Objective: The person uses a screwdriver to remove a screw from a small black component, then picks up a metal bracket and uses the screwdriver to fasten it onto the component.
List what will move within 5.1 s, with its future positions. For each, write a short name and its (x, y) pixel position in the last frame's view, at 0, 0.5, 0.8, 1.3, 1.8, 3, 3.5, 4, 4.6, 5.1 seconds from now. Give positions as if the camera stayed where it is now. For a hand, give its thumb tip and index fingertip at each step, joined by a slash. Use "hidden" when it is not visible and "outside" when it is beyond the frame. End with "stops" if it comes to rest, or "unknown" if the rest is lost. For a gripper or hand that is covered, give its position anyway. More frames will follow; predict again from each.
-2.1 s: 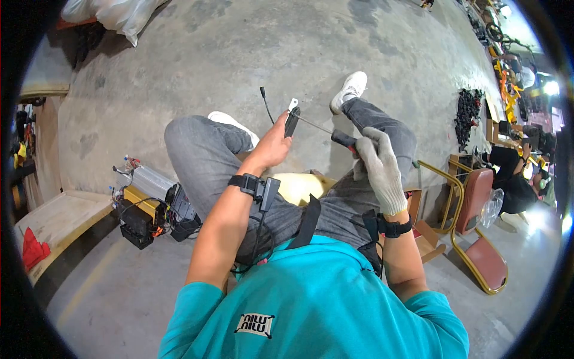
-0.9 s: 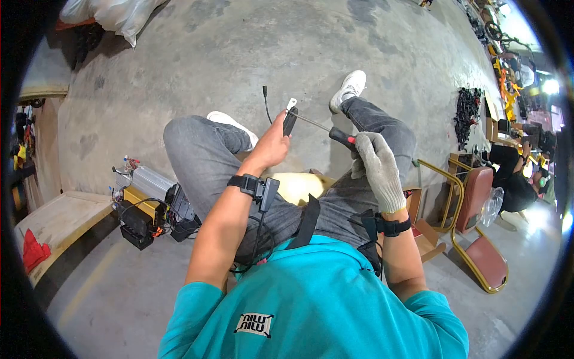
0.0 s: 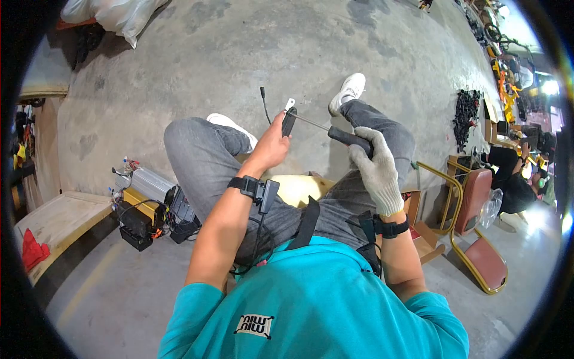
black and red screwdriver: (336, 134) (336, 134) (336, 135) (336, 136) (352, 123) (316, 105) (323, 97) (354, 131) (352, 151) (354, 152)
left hand: (285, 137)/(285, 110) (284, 137)/(284, 109) (284, 137)/(285, 109) (283, 138)/(285, 111) (280, 133)/(275, 126) (280, 132)/(274, 122) (281, 128)/(270, 109) (290, 131)/(297, 120) (299, 135)/(302, 133) (300, 136)/(302, 135)
right hand: (356, 145)/(360, 131) (357, 143)/(358, 132) (358, 143)/(356, 137) (356, 142)/(356, 138) (370, 130)/(370, 125) (317, 104)/(322, 107) (329, 97)/(331, 101) (377, 133)/(368, 131) (376, 154)/(368, 148) (375, 158)/(370, 150)

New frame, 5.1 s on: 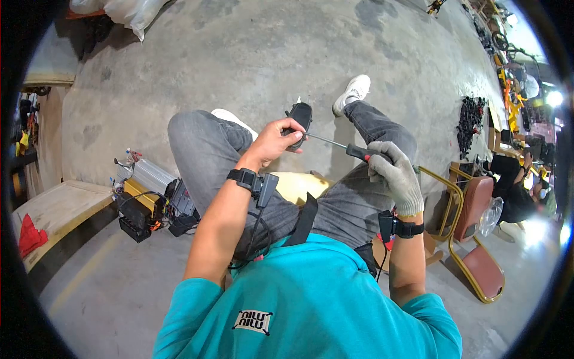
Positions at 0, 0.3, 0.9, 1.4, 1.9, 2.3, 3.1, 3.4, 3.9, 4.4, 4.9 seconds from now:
black and red screwdriver: (354, 151) (354, 151) (358, 146) (353, 142) (348, 141) (347, 140) (343, 137) stops
left hand: (302, 134)/(304, 133) (302, 137)/(303, 137) (297, 133)/(292, 112) (298, 136)/(299, 114) (298, 136)/(300, 114) (298, 136)/(300, 113) (296, 133)/(296, 109) (295, 136)/(295, 109) stops
right hand: (375, 158)/(370, 150) (372, 160)/(371, 148) (377, 156)/(376, 145) (370, 153)/(371, 141) (364, 152)/(368, 139) (363, 154)/(368, 140) (361, 151)/(374, 133) (363, 148)/(375, 132) (361, 152)/(372, 136) (361, 148)/(375, 131) (361, 149)/(370, 136)

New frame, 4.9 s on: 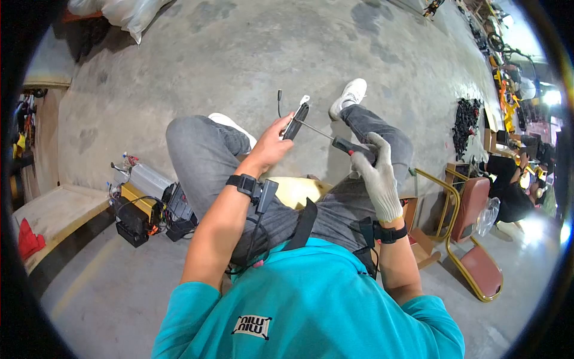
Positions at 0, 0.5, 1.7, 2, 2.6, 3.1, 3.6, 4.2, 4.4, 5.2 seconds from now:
black and red screwdriver: (340, 144) (340, 143) (350, 144) (344, 147) (345, 115) (322, 99) (316, 103) (319, 100) (325, 94) (345, 158)
black oval component with metal brackets and cable: (295, 123) (296, 123) (296, 131) (296, 138) (282, 138) (277, 140) (277, 138) (275, 132) (276, 129) (289, 140)
left hand: (289, 142)/(293, 113) (291, 142)/(293, 112) (287, 140)/(289, 120) (292, 128)/(288, 118) (278, 113)/(282, 115) (280, 127)/(277, 123) (278, 132)/(271, 118) (277, 126)/(264, 107) (278, 126)/(281, 109) (294, 128)/(298, 123)
right hand: (359, 153)/(368, 141) (361, 152)/(372, 136) (371, 147)/(363, 151) (366, 148)/(361, 153) (361, 119)/(355, 128) (322, 102)/(327, 111) (315, 103)/(321, 113) (322, 103)/(325, 110) (332, 97)/(332, 103) (362, 168)/(354, 161)

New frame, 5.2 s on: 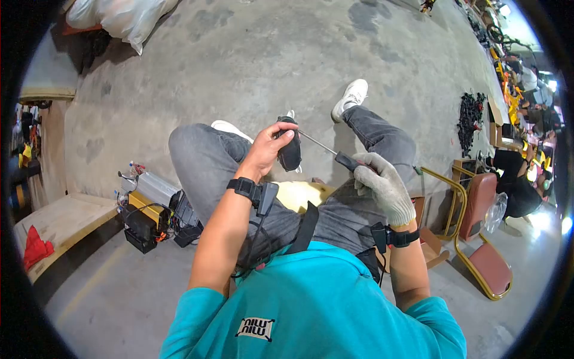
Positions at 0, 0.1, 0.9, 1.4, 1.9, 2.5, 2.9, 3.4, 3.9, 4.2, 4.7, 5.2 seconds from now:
black oval component with metal brackets and cable: (289, 144) (288, 145) (289, 145) (289, 148) (291, 149) (278, 140) (279, 143) (283, 144) (285, 143) stops
left hand: (292, 132)/(297, 127) (292, 133)/(296, 128) (292, 131)/(296, 130) (297, 138)/(298, 139) (297, 136)/(300, 120) (280, 134)/(276, 125) (279, 134)/(274, 125) (284, 138)/(282, 128) (286, 141)/(284, 129) stops
right hand: (360, 169)/(353, 162) (359, 169)/(352, 162) (358, 172)/(353, 162) (366, 167)/(366, 149) (367, 167)/(369, 151) (360, 167)/(363, 151) (356, 174)/(358, 158) (354, 171)/(355, 156) (356, 168)/(358, 155) (359, 167)/(363, 153) stops

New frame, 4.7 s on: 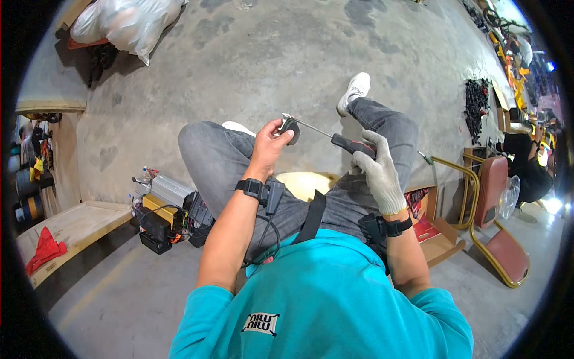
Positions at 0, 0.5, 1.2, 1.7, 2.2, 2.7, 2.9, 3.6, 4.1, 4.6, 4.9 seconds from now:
black and red screwdriver: (340, 141) (340, 139) (341, 140) (338, 140) (339, 139) (340, 137) (339, 140) (339, 137) (339, 138) (344, 137) (361, 122)
left hand: (292, 131)/(291, 120) (291, 130)/(290, 119) (292, 131)/(291, 118) (292, 130)/(290, 118) (291, 130)/(289, 118) (291, 130)/(291, 119) (292, 130)/(291, 119) (292, 130)/(291, 118) (292, 130)/(291, 119) (282, 122)/(287, 115) (265, 116)/(271, 112)
right hand: (359, 152)/(364, 137) (360, 147)/(366, 135) (360, 147)/(367, 136) (359, 146)/(366, 136) (356, 150)/(371, 130) (359, 144)/(369, 129) (359, 146)/(362, 137) (360, 142)/(368, 129) (358, 143)/(360, 135) (367, 137)/(355, 146) (377, 132)/(360, 131)

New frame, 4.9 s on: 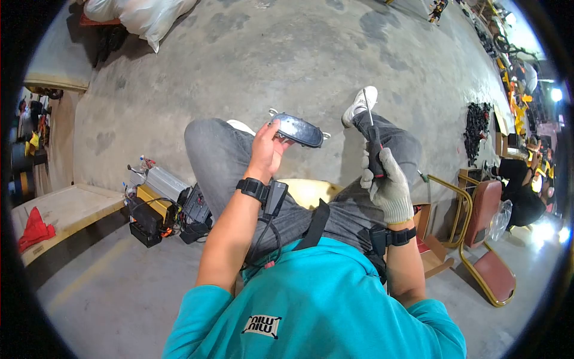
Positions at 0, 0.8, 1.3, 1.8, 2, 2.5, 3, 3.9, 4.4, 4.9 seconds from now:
black and red screwdriver: (373, 137) (343, 122) (331, 130) (317, 126) (312, 130) (310, 133) (313, 133) (309, 131) (284, 139) (278, 137)
black oval component with metal brackets and cable: (298, 130) (154, 214) (231, 253) (233, 254) (225, 252) hidden hidden hidden hidden hidden
left hand: (277, 120)/(283, 117) (137, 206)/(138, 205) (220, 247)/(220, 248) (221, 249)/(216, 251) (213, 247)/(205, 247) (267, 257)/(266, 256) (197, 234)/(200, 237) (125, 226)/(136, 218) (133, 220)/(145, 213) (134, 226)/(137, 225)
right hand: (387, 149)/(370, 146) (355, 128)/(343, 131) (341, 131)/(337, 137) (325, 126)/(322, 133) (320, 130)/(318, 137) (316, 133)/(315, 139) (320, 135)/(318, 137) (313, 124)/(316, 135) (286, 135)/(291, 145) (281, 134)/(287, 146)

